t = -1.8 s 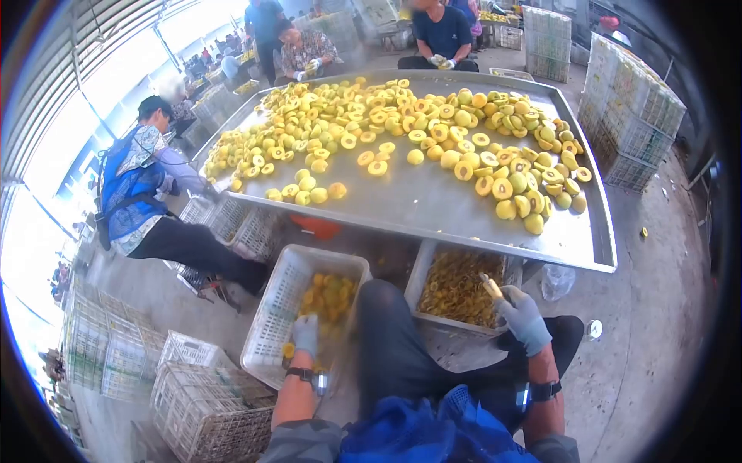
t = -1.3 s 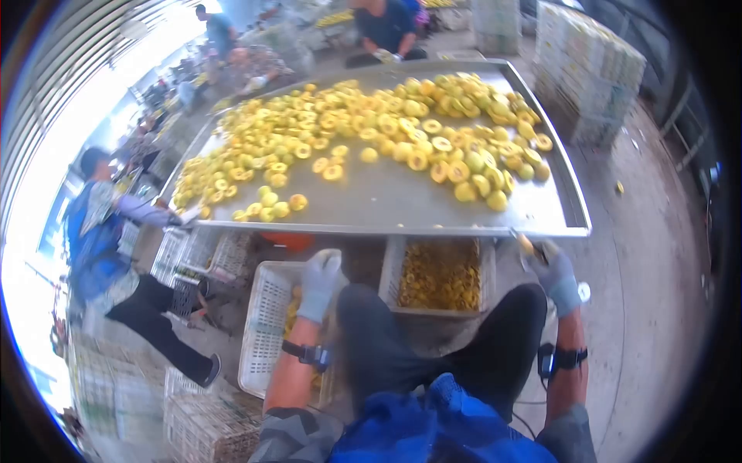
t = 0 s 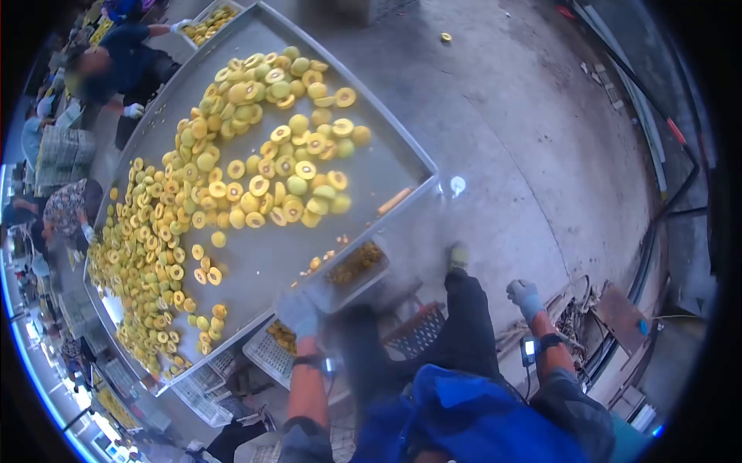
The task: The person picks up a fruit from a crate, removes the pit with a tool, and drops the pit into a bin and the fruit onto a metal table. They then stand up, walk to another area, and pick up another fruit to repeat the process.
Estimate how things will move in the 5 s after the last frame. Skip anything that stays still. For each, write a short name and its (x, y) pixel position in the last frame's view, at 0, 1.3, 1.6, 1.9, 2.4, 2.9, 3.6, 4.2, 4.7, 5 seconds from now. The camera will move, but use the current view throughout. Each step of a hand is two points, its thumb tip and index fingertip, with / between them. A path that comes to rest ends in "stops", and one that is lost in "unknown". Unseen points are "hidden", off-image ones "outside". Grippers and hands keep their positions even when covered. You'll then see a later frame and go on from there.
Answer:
left hand: (298, 292)/(289, 288) (516, 196)/(518, 201) (516, 185)/(519, 189) (509, 176)/(514, 180) (386, 54)/(388, 68) (410, 30)/(416, 36) (417, 59)/(420, 65) (466, 60)/(466, 68) (468, 31)/(471, 32) (469, 33)/(471, 35)
right hand: (514, 286)/(509, 288) (606, 179)/(603, 182) (590, 141)/(590, 144) (542, 11)/(540, 15) outside outside (437, 6)/(438, 8) (472, 23)/(475, 26) (458, 34)/(459, 34) (450, 39)/(450, 34)

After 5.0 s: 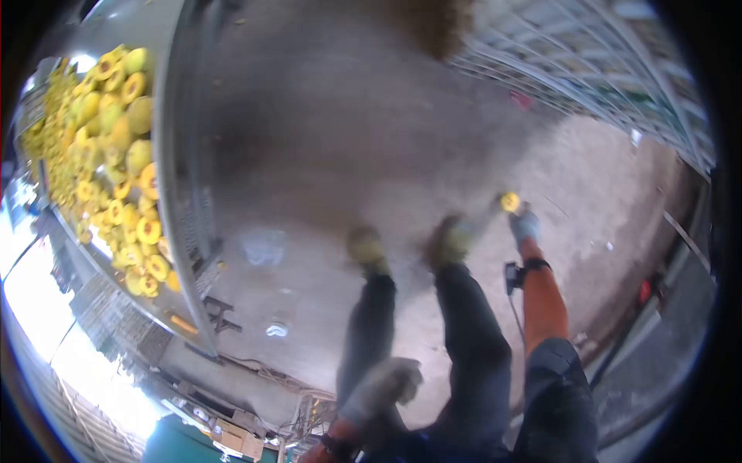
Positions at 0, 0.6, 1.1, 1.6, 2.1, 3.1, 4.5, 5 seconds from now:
yellow peach half: (510, 203) (459, 211) outside outside outside outside outside (197, 454)
left hand: (403, 377)/(416, 366) (379, 367)/(404, 348) outside/(363, 454) outside outside outside outside (191, 452)/(190, 451)
right hand: (509, 211)/(524, 202) (453, 221)/(460, 206) outside outside (435, 431)/(432, 420) (320, 414)/(320, 403) (305, 412)/(307, 409) (276, 421)/(281, 416)

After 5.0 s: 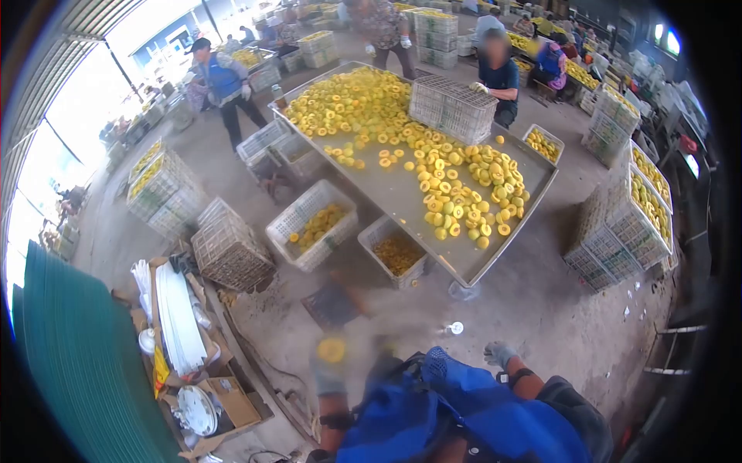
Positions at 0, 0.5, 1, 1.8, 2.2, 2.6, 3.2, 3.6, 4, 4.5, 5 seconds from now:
wooden-handled pitting tool: (449, 266) (449, 266) (449, 266) (449, 266) (449, 266) (449, 266) (444, 264) (437, 239) (416, 223) (417, 219) (390, 232)
yellow peach half: (332, 350) (306, 325) (293, 312) (350, 234) (372, 205) (374, 196) (396, 205) (405, 212) (407, 212) (407, 208) (377, 216)
left hand: (311, 343)/(325, 338) (307, 320)/(309, 315) (304, 310)/(293, 303) (352, 227)/(353, 229) (376, 200)/(376, 203) (374, 187)/(378, 194) (398, 206)/(401, 202) (406, 207)/(410, 211) (404, 202)/(412, 208) (403, 202)/(410, 205) (372, 207)/(381, 209)
right hand: (485, 346)/(484, 349) (455, 323)/(453, 326) (440, 312)/(441, 311) (457, 266)/(457, 271) (458, 273)/(458, 279) (457, 260)/(462, 262) (443, 253)/(447, 257) (435, 231)/(437, 232) (415, 215)/(416, 216) (415, 213)/(416, 213) (382, 230)/(386, 228)

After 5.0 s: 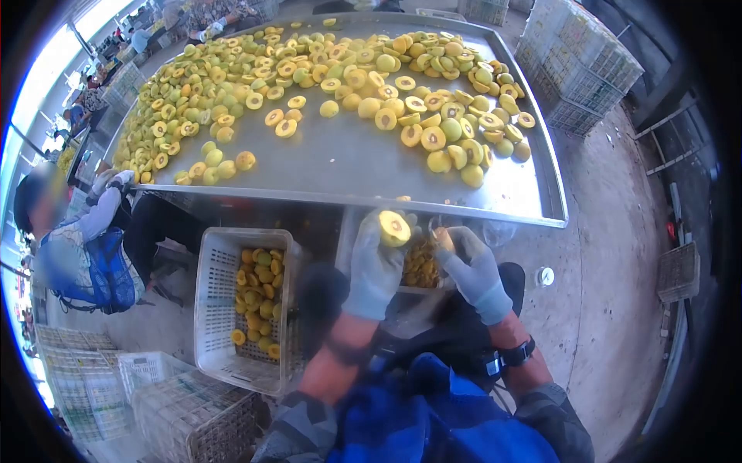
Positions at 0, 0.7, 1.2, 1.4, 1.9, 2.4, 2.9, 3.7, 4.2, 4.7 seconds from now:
wooden-handled pitting tool: (443, 238) (423, 302) (418, 266) (419, 259) (419, 255) stops
yellow peach half: (393, 228) (402, 296) (412, 255) (416, 245) (418, 236) stops
left hand: (368, 216)/(388, 206) (379, 275)/(409, 268) (393, 234)/(409, 230) (404, 227)/(417, 227) (403, 215)/(421, 220) (394, 216)/(414, 217) (391, 211)/(421, 214) (393, 211)/(425, 219) (388, 214)/(419, 223) (396, 211)/(423, 219)
right hand: (442, 251)/(441, 238) (427, 323)/(427, 317) (421, 276)/(421, 280) (421, 267)/(419, 268) (417, 264)/(416, 256) (412, 260)/(407, 253) (420, 261)/(418, 258) stops

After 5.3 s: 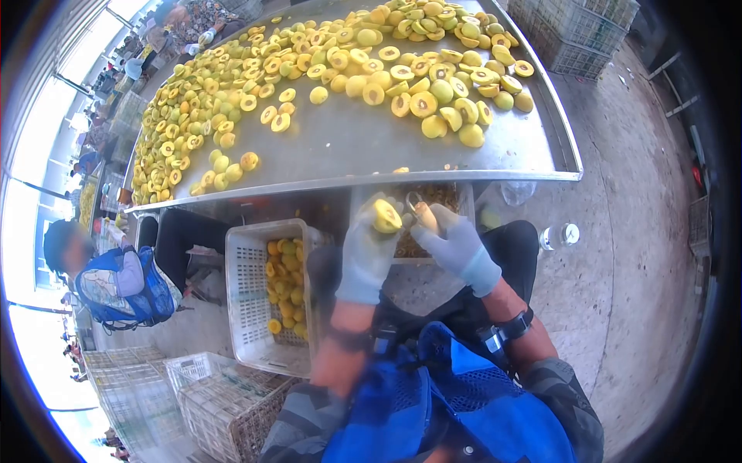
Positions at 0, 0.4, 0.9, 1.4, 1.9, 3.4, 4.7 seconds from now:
wooden-handled pitting tool: (424, 215) (414, 209) (408, 217) (416, 224) (398, 236) (408, 230) (412, 244)
yellow peach half: (386, 216) (391, 217) (402, 235) (382, 219) (384, 226) (399, 219) (414, 225)
left hand: (371, 211)/(384, 195) (392, 213)/(389, 203) (392, 215)/(398, 212) (361, 210)/(384, 198) (354, 214)/(386, 206) (385, 199)/(407, 208) (398, 188)/(427, 222)
right hand: (418, 230)/(423, 224) (409, 227)/(414, 217) (412, 231)/(415, 221) (417, 237)/(416, 227) (401, 249)/(403, 238) (407, 243)/(410, 237) (415, 239)/(420, 268)

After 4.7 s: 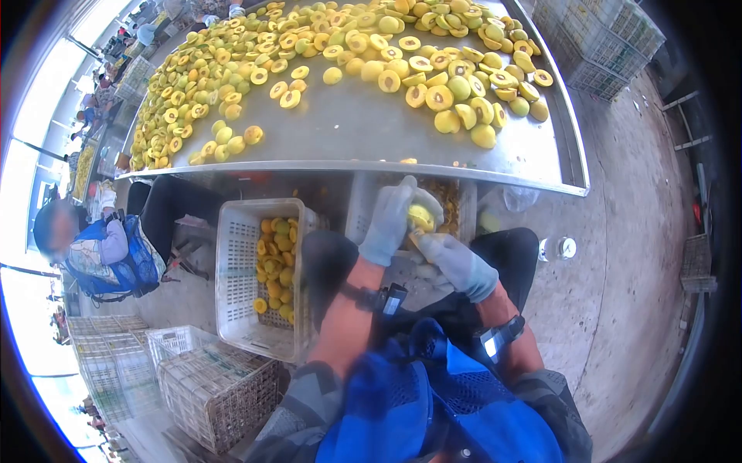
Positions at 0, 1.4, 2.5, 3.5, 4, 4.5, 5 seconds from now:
wooden-handled pitting tool: (416, 237) (470, 191) (450, 202) (453, 215) (465, 211) (429, 220) (416, 218)
yellow peach half: (439, 97) (439, 97) (432, 179) (422, 212) (414, 218) (406, 208) (403, 211)
left hand: (409, 177)/(433, 216) (292, 184)/(290, 179) (413, 170)/(431, 154) (437, 207)/(423, 197) (388, 192)/(421, 195) (379, 195)/(405, 185) (378, 191)/(411, 193)
right hand: (421, 233)/(422, 262) (474, 191)/(456, 210) (449, 210)/(441, 228) (440, 226)/(447, 224) (448, 224)/(444, 232) (429, 235)/(436, 226) (416, 231)/(421, 220)

